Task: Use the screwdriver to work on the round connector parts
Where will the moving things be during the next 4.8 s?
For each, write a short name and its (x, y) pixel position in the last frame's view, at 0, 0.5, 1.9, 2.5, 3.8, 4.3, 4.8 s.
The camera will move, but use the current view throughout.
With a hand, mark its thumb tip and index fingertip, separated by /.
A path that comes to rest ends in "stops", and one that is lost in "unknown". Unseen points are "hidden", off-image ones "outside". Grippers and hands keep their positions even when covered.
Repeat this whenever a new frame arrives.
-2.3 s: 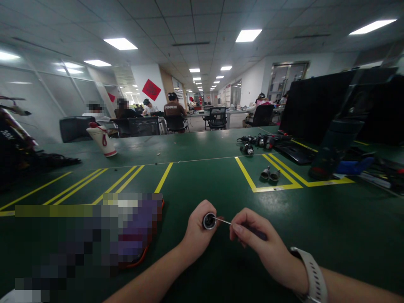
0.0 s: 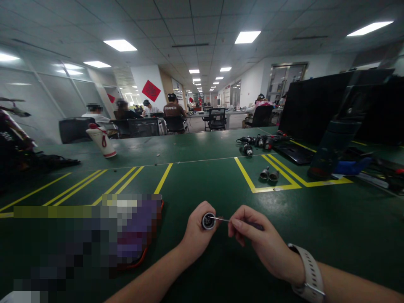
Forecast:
purple-handled screwdriver: (241, 224) (243, 226) (245, 235) (240, 231) (241, 242) (242, 221) (245, 225)
left hand: (219, 218)/(212, 225) (219, 217)/(214, 222) (222, 219)/(215, 225) (220, 218)/(214, 223) (221, 219)/(215, 226) (223, 221)/(216, 226) (223, 223)/(219, 230)
right hand: (232, 222)/(233, 229) (234, 223)/(237, 234) (233, 232)/(239, 248) (230, 227)/(234, 238) (233, 241)/(234, 253) (234, 214)/(240, 227) (234, 221)/(242, 238)

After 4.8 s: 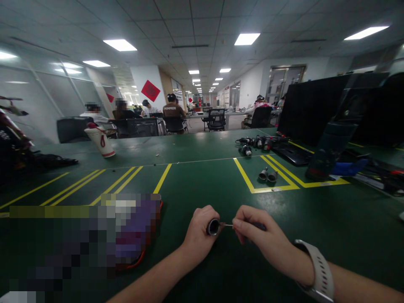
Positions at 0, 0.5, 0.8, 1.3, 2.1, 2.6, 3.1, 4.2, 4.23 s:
purple-handled screwdriver: (244, 226) (246, 226) (246, 225) (248, 220) (229, 228) (228, 229) (242, 207) (295, 166) (295, 166)
round metal connector: (213, 226) (215, 230) (213, 227) (208, 220) (221, 239) (222, 243) (235, 213) (288, 169) (288, 169)
left hand: (222, 223)/(218, 230) (226, 229)/(221, 233) (225, 228)/(218, 230) (221, 220)/(214, 224) (230, 246)/(227, 232) (227, 247)/(232, 230) (222, 236)/(224, 210) (227, 237)/(231, 218) (227, 238)/(232, 218)
right hand: (232, 222)/(240, 238) (234, 224)/(244, 239) (236, 222)/(245, 237) (242, 216)/(249, 228) (223, 257)/(218, 246) (228, 253)/(215, 238) (237, 218)/(229, 211) (283, 166)/(286, 162) (284, 167)/(286, 163)

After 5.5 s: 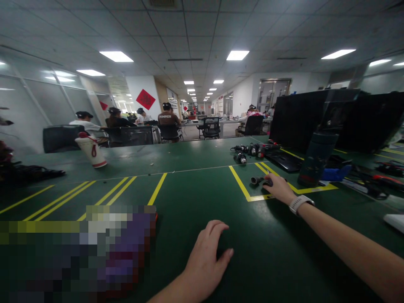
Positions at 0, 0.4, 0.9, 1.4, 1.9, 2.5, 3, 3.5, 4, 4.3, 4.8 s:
purple-handled screwdriver: (269, 179) (273, 182) (225, 221) (228, 222) (239, 228) (235, 248) (233, 236) (236, 242) (236, 244) (234, 242) (236, 245)
round metal connector: (266, 183) (268, 186) (217, 242) (216, 245) (200, 236) (207, 246) (204, 244) (204, 244) (204, 245) (202, 243) (205, 246)
left hand: (227, 252)/(230, 230) (227, 253)/(231, 231) (219, 249)/(220, 219) (222, 246)/(225, 218) (214, 231)/(207, 234) (213, 240)/(211, 246) stops
right hand: (262, 181)/(263, 178) (266, 186)/(265, 181) (217, 238)/(215, 225) (214, 238)/(216, 228) (232, 215)/(232, 236) (224, 247)/(226, 256) (226, 234)/(228, 241) (224, 239)/(226, 249) (224, 239)/(227, 251) (224, 237)/(225, 247) (224, 240)/(227, 251)

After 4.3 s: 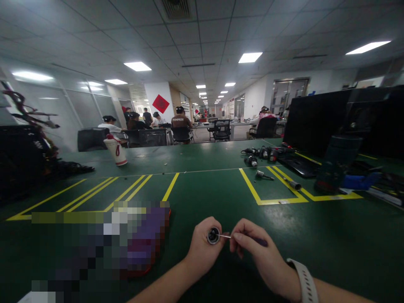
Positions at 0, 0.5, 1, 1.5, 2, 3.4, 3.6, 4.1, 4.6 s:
purple-handled screwdriver: (243, 240) (245, 242) (245, 240) (247, 242) (247, 241) (248, 237) (247, 236) (249, 242) (251, 245)
round metal connector: (213, 236) (215, 239) (213, 234) (216, 237) (216, 238) (220, 244) stops
left hand: (224, 236)/(218, 241) (224, 237)/(220, 242) (227, 235)/(219, 240) (227, 238)/(221, 242) (228, 238)/(221, 243) (230, 242)/(226, 246) (230, 241)/(225, 246) (230, 245)/(228, 248) (232, 245)/(227, 248)
right hand: (233, 234)/(235, 243) (234, 237)/(236, 248) (236, 234)/(237, 243) (235, 236)/(237, 248) (237, 236)/(238, 245) (241, 235)/(244, 245) (241, 232)/(242, 241) (241, 240)/(247, 253) (243, 241)/(249, 256)

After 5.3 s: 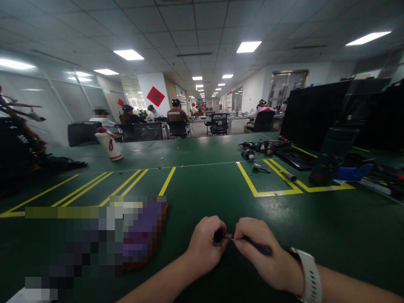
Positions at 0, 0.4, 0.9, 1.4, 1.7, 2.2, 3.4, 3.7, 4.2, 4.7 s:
purple-handled screwdriver: (249, 244) (246, 240) (249, 234) (247, 250) (246, 269) (254, 250) (252, 248) (250, 243) (245, 255) (245, 244)
left hand: (224, 237)/(225, 240) (224, 232)/(222, 236) (228, 232)/(221, 236) (225, 235)/(224, 239) (226, 235)/(224, 241) (233, 244)/(227, 245) (234, 247)/(227, 248) (220, 242)/(227, 246) (215, 233)/(224, 239) (218, 227)/(223, 240)
right hand: (240, 241)/(245, 255) (236, 236)/(241, 253) (239, 231)/(244, 244) (238, 248)/(238, 262) (238, 265)/(236, 278) (242, 245)/(246, 263) (242, 245)/(246, 262) (240, 240)/(245, 255) (237, 251)/(235, 262) (235, 238)/(239, 254)

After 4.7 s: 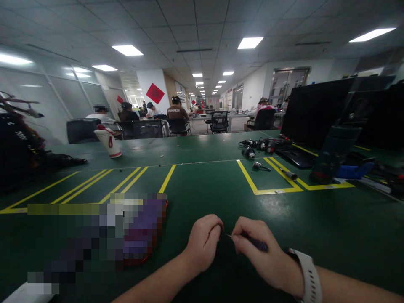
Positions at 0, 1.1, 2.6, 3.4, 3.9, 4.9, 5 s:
round metal connector: (220, 231) (219, 226) (220, 229) (218, 233) (218, 234) (222, 244) (224, 246)
left hand: (219, 224)/(223, 237) (226, 228)/(224, 229) (227, 232)/(225, 231) (230, 233)/(224, 237) (229, 236)/(225, 238) (226, 249)/(231, 250) (226, 252)/(232, 254)
right hand: (235, 235)/(239, 250) (241, 235)/(243, 250) (241, 239)/(242, 253) (244, 233)/(249, 251) (241, 239)/(245, 255) (240, 240)/(246, 258) (241, 238)/(249, 255)

